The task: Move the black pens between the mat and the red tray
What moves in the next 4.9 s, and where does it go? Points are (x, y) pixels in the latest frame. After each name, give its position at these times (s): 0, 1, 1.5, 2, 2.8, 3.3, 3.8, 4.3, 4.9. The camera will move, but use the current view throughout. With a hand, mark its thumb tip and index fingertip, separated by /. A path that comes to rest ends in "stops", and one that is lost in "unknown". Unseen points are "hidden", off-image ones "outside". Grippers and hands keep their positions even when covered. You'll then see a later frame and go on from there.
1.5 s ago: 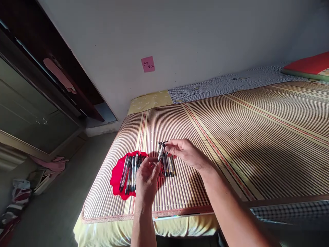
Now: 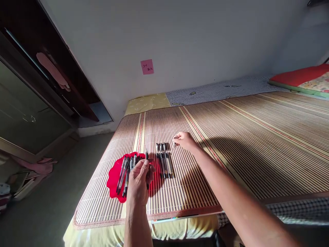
black pen with clear barrel: (147, 171) (145, 171) (145, 171) (152, 171) (169, 168) (171, 171) (172, 170) (173, 174) (175, 177)
clear and black pen cap: (175, 143) (169, 147) stops
left hand: (148, 158)/(152, 161) (146, 159)/(150, 162) (147, 160)/(151, 162) (157, 160)/(154, 164) (172, 156)/(171, 164) (172, 158)/(174, 164) (176, 158)/(171, 163) (175, 158)/(173, 165) (176, 159)/(182, 165)
right hand: (172, 141)/(174, 140) (172, 153)/(169, 148) (171, 153)/(168, 148) (165, 146)/(163, 141) (169, 144)/(165, 152) (169, 147)/(165, 152) (171, 146)/(169, 152) (172, 148)/(169, 151) (173, 149)/(171, 149)

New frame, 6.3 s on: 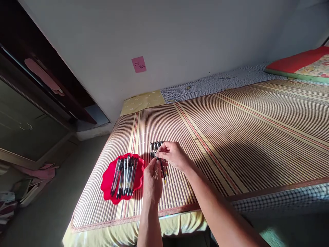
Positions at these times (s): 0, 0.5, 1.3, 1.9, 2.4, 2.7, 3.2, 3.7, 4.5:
thin pen ink refill: (163, 169) (172, 164) (173, 165) (175, 168) (174, 165) (166, 166) (163, 162) (193, 156) (182, 151)
left hand: (163, 158)/(166, 162) (162, 169)/(162, 164) (164, 177)/(171, 167) (165, 167)/(166, 161) (153, 161)/(155, 160) (150, 160)/(152, 157) (155, 160)/(154, 159) (153, 162)/(154, 160) (168, 171)/(171, 164)
right hand: (152, 154)/(159, 153) (164, 149)/(171, 150) (175, 158)/(170, 154) (174, 157)/(171, 151) (175, 156)/(174, 156) (164, 162)/(163, 162) (165, 165)/(164, 165) (192, 154)/(190, 154) (179, 149)/(177, 150)

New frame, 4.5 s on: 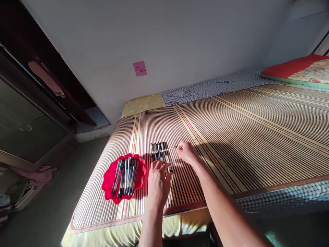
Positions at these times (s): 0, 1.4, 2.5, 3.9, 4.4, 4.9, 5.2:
thin pen ink refill: (181, 152) (179, 156) (175, 158) (166, 160) (157, 158) stops
left hand: (168, 172)/(171, 164) (161, 163)/(162, 162) (163, 163)/(162, 162) (161, 162)/(160, 160) (149, 161)/(147, 160) (148, 160)/(147, 159) (151, 161)/(149, 160)
right hand: (179, 150)/(177, 151) (180, 156)/(178, 157) (171, 161)/(171, 161) (161, 162)/(163, 158) (159, 154)/(159, 164) (160, 159)/(159, 165) (160, 159)/(159, 165)

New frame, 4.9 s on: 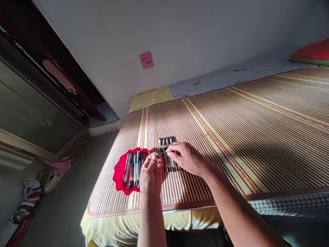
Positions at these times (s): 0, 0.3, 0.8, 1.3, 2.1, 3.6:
thin pen ink refill: (167, 153) (167, 154) (166, 156) (170, 156) (179, 158) (177, 158)
left hand: (157, 154)/(155, 153) (160, 155)/(158, 154) (162, 156)/(160, 154) (164, 154)/(160, 150) (177, 169)/(184, 164) (177, 169)/(182, 158)
right hand: (169, 153)/(168, 159) (170, 154)/(168, 159) (164, 158)/(163, 157) (176, 158)/(178, 162) (180, 156)/(180, 158) (178, 154)/(178, 156)

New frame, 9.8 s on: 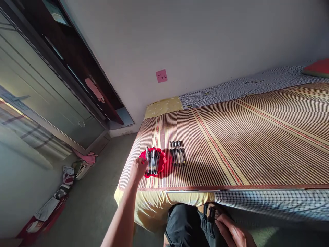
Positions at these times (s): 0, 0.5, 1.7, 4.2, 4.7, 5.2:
black pen with clear barrel: (147, 158) (194, 213) (181, 214) hidden hidden (182, 215)
clear and black pen cap: (147, 150) (199, 202) (196, 153) (183, 143) stops
left hand: (149, 160)/(147, 166) (200, 213)/(200, 223) (182, 210)/(187, 216) unknown
right hand: (215, 222)/(213, 225) (200, 193)/(201, 201) (193, 151)/(194, 152) (183, 147)/(179, 142) (184, 147)/(179, 142) (189, 148)/(184, 145)

